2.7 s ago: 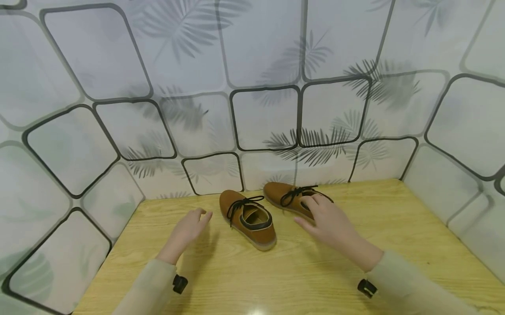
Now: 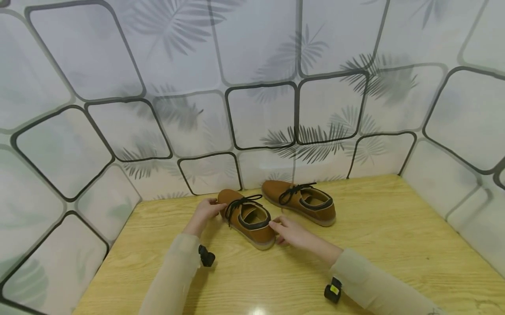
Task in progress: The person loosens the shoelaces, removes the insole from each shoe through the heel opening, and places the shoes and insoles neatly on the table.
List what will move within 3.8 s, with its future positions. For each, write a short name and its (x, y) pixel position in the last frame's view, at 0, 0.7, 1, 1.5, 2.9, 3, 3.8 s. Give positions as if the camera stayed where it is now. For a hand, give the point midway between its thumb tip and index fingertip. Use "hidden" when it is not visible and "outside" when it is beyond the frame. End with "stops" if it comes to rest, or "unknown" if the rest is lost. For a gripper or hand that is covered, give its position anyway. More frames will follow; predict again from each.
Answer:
brown lace-up shoe: (246, 219) (246, 220) (246, 220) (248, 222) (260, 231) (261, 233) (269, 243)
left hand: (221, 201) (219, 203) (220, 204) (216, 207) (220, 225) (221, 228) (226, 244)
right hand: (270, 223) (269, 223) (270, 223) (276, 221) (296, 223) (298, 224) (307, 230)

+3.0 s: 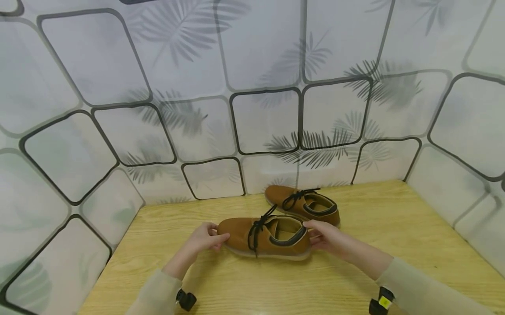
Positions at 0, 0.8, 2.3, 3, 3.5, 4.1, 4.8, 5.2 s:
brown lace-up shoe: (265, 238) (272, 248) (280, 255) stops
left hand: (224, 232) (229, 249) (236, 260) (236, 257) stops
right hand: (302, 229) (311, 235) (320, 239) (320, 239) (322, 231) (313, 226) (298, 223) (292, 225)

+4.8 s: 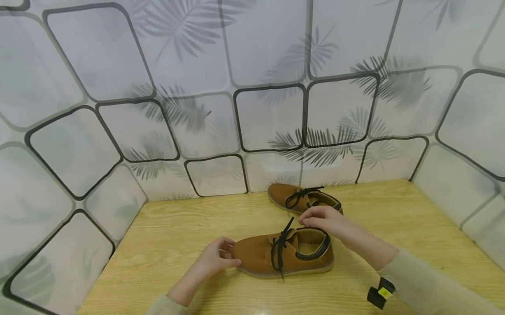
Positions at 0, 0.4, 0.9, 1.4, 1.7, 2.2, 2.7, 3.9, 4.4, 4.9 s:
right hand: (301, 221) (295, 224) (290, 227) (286, 230) (287, 232) (287, 234) (290, 227) (292, 227) (291, 230) (290, 232)

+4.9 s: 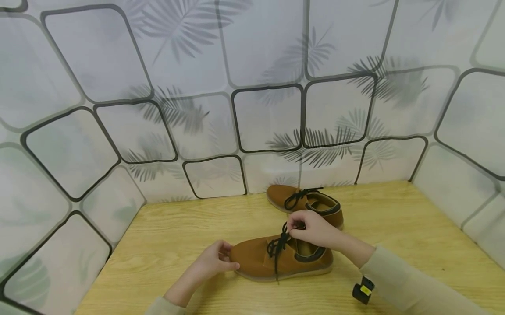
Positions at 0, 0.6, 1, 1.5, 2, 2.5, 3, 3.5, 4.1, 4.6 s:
right hand: (289, 233) (291, 224) (288, 235) (290, 232) (293, 224) (287, 236) (290, 229) (291, 221) (286, 230) (286, 229)

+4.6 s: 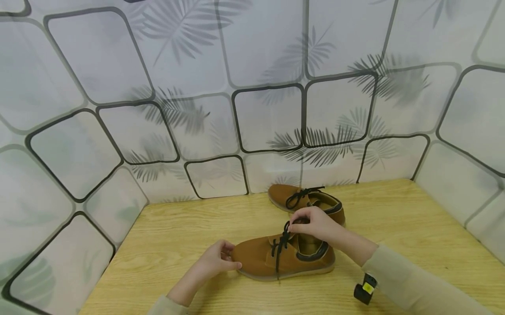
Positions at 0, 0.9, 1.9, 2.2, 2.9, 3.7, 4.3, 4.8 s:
right hand: (288, 228) (291, 222) (290, 234) (290, 238) (296, 225) (290, 220) (291, 217) (292, 214)

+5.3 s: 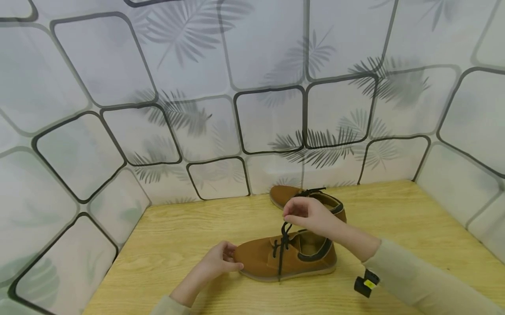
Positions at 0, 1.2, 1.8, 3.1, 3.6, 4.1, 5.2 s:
right hand: (284, 219) (278, 239) (284, 238) (284, 233) (286, 231) (283, 233) (284, 228)

